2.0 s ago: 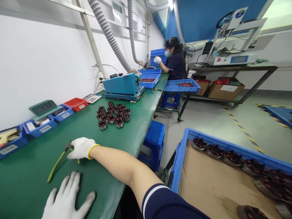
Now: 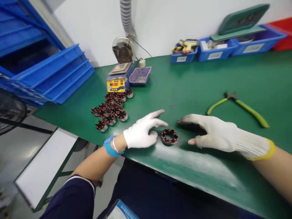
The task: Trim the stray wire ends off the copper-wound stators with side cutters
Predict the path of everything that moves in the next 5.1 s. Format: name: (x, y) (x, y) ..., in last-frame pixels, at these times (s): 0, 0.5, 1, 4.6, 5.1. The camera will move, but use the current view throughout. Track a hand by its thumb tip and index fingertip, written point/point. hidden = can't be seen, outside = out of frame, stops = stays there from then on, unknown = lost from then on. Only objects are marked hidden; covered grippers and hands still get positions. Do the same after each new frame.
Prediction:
copper-wound stator: (169, 137) (177, 136) (171, 131) hidden hidden
left hand: (155, 132)/(166, 124) (191, 149)/(179, 118) (173, 142)/(176, 113) unknown
right hand: (186, 135)/(178, 121) (182, 128)/(182, 130) (183, 129)/(189, 138) unknown

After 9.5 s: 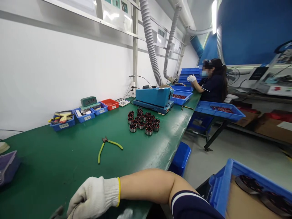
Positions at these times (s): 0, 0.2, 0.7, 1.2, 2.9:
green-handled side cutters: (106, 143) (106, 143) (106, 143) (106, 143) (94, 153)
copper-wound stator: hidden hidden (80, 213) (92, 203) (72, 211)
right hand: outside outside (72, 212)/outside (80, 201)/(84, 201) (89, 174)/(84, 167)

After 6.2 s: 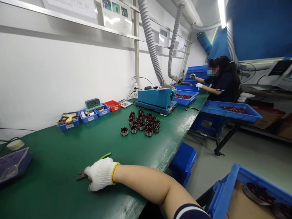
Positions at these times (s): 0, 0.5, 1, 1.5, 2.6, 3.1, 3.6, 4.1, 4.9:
green-handled side cutters: (94, 167) (100, 173) (98, 165) stops
right hand: (87, 191)/(85, 175) (101, 180)/(99, 170) (76, 216)/(84, 205) (77, 206)/(86, 209) (75, 195)/(86, 183) (75, 216)/(83, 209) outside/(82, 218) (75, 194)/(82, 177) (66, 211)/(84, 210)

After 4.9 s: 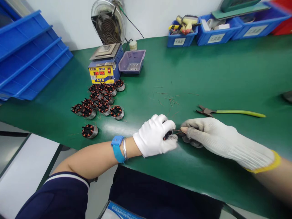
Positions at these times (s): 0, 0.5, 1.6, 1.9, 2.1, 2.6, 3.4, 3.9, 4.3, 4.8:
copper-wound stator: (168, 134) (169, 135) (173, 135) (169, 134) (170, 132) (184, 130) (182, 144) (170, 129) (170, 130) (160, 123)
left hand: (176, 138)/(172, 130) (174, 137)/(172, 133) (175, 135)/(172, 131) (178, 149)/(176, 121) (180, 126)/(169, 115) (188, 157)/(174, 138) (185, 150)/(169, 133) (178, 137)/(171, 118) (177, 141)/(169, 121) (169, 128)/(165, 120)

